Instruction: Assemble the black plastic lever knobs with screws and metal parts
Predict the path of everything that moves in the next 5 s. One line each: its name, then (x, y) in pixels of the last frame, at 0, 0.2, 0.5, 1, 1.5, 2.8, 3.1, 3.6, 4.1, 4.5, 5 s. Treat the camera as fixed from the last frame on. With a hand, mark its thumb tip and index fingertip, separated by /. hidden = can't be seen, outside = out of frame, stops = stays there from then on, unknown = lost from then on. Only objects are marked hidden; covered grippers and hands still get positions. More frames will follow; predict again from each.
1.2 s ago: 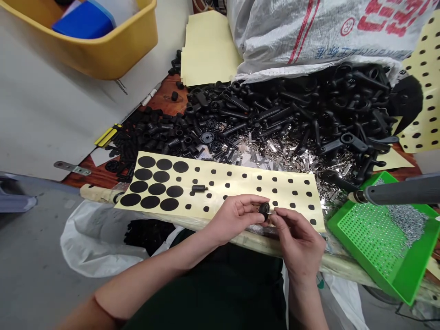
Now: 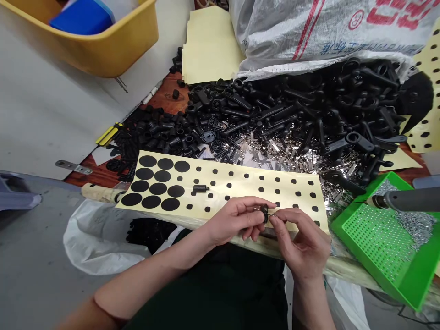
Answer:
thin silver metal strip: (272, 214) (271, 215) (272, 214) (270, 212) (269, 211) (267, 214) (267, 214) (267, 213) (261, 210) (257, 208) (251, 205)
right hand: (275, 221)/(275, 223) (274, 222)/(274, 226) (273, 219)/(273, 217) (274, 217)/(272, 214) (272, 214)/(271, 213) (268, 216)/(271, 218) (269, 214)/(270, 216) (269, 215)/(269, 217) (271, 215)/(269, 217) (270, 215)/(269, 219) (269, 215)/(268, 220)

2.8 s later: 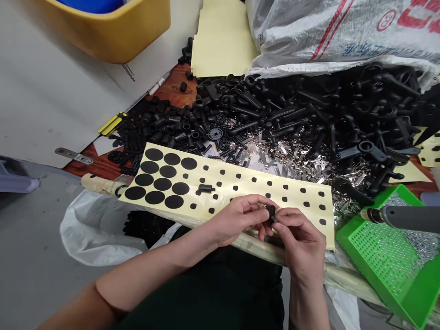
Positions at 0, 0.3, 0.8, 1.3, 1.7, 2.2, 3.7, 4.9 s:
thin silver metal strip: (274, 219) (274, 219) (273, 219) (268, 215) (263, 213) (257, 209) (274, 219) (260, 215)
left hand: (278, 214)/(278, 211) (279, 213)/(277, 211) (277, 216)/(277, 211) (277, 217)/(277, 211) (277, 217)/(277, 211) (277, 220)/(275, 212) (273, 217)/(276, 210) (242, 212)/(248, 192)
right hand: (274, 222)/(278, 224) (275, 220)/(277, 222) (275, 221)/(275, 223) (277, 221)/(275, 223) (276, 220)/(275, 225) (275, 220)/(275, 227) (281, 223)/(279, 222) (280, 215)/(280, 216)

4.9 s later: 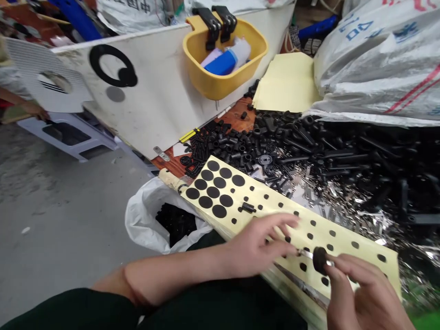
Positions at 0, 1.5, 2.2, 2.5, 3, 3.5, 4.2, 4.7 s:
round black plastic cap: (320, 260) (333, 265) (323, 262) (325, 264) (322, 266) (321, 263) (326, 269) (323, 265)
black plastic stem piece: (249, 208) (309, 252) (308, 255) (309, 258) (310, 262) (307, 258) (311, 262) (309, 258)
thin silver metal strip: (308, 254) (325, 260) hidden hidden hidden hidden hidden hidden
left hand: (291, 243)/(298, 225) (313, 260)/(311, 253) (300, 256)/(309, 259) (300, 257)/(310, 263) (297, 255)/(311, 268) (298, 255)/(311, 263) (311, 264)/(325, 267) (310, 263)/(321, 266)
right hand: (334, 262)/(333, 263) (340, 267)/(341, 273) (323, 269)/(328, 269) (322, 270)/(333, 264) (321, 273)/(326, 263) (320, 272)/(325, 259) (325, 280)/(329, 264) (324, 274)/(327, 257)

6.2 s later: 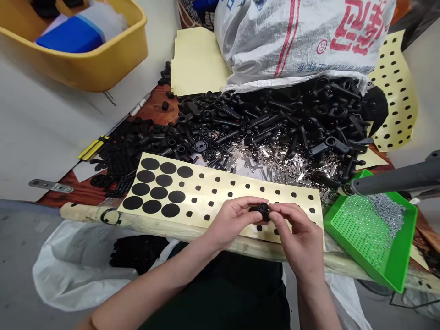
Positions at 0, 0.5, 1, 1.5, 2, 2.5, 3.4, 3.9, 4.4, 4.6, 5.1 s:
left hand: (267, 216)/(270, 204) (268, 226)/(268, 208) (266, 223)/(267, 206) (266, 217)/(264, 208) (264, 216)/(263, 211) (259, 217)/(258, 213) (263, 213)/(257, 210) (264, 211)/(269, 202) (268, 219)/(266, 207) (269, 224)/(265, 208) (265, 220)/(264, 208)
right hand: (272, 213)/(270, 209) (270, 215)/(268, 215) (267, 215)/(266, 216) (270, 219)/(272, 215) (268, 222)/(269, 208) (263, 225)/(265, 211) (264, 217)/(267, 207) (263, 217)/(271, 207) (268, 214)/(266, 213) (268, 216)/(266, 217) (267, 211)/(266, 217)

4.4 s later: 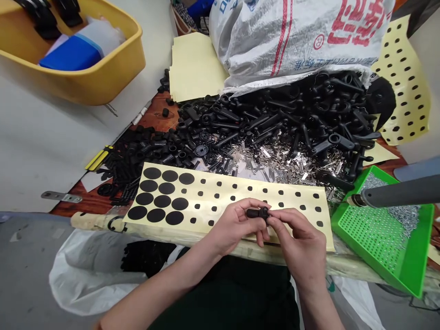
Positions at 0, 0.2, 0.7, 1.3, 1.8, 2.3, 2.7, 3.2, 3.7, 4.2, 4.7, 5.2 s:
round black plastic cap: (264, 213) (264, 214) (262, 212) (261, 214) (260, 211) (259, 209) (258, 211) (258, 211) (270, 212) (271, 217) (269, 220) (270, 221)
black plastic stem piece: (253, 213) (253, 213) (251, 213) (252, 213) (251, 210) (250, 210) (249, 210) (248, 211) (259, 210) (261, 214) (259, 218) (259, 219)
left hand: (271, 223)/(269, 210) (272, 229)/(268, 212) (268, 223)/(267, 211) (266, 226)/(267, 211) (267, 224)/(267, 210) (264, 221)/(264, 208) (263, 222)/(264, 208) (264, 222)/(263, 209) (267, 218)/(265, 204) (265, 217)/(263, 216) (264, 222)/(263, 220) (266, 223)/(264, 221)
right hand: (271, 218)/(269, 216) (271, 220)/(268, 220) (270, 215)/(269, 221) (269, 216)/(269, 222) (269, 214)/(265, 217) (270, 213)/(267, 219) (267, 215)/(267, 223) (268, 214)/(266, 220) (279, 213)/(278, 217) (268, 224)/(275, 215) (264, 226)/(270, 214) (264, 228)/(269, 216)

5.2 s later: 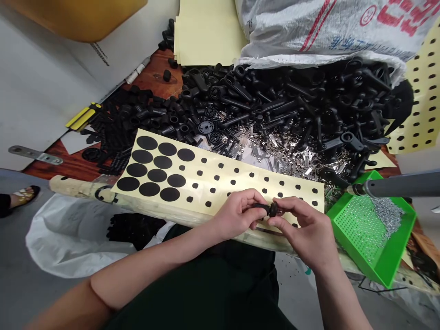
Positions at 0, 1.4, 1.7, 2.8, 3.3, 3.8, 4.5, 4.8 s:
round black plastic cap: (273, 210) (265, 201) (264, 201) (263, 200) (261, 200) (260, 197) (262, 199) (264, 200)
black plastic stem piece: (262, 207) (256, 198) stops
left hand: (269, 212)/(266, 210) (268, 215)/(270, 198) stops
right hand: (267, 216)/(272, 205) (274, 205)/(272, 207) (273, 205)/(270, 209) (271, 205)/(270, 213) (269, 206)/(268, 213) (270, 202)/(266, 207) (269, 205)/(268, 209) (271, 207)/(271, 210)

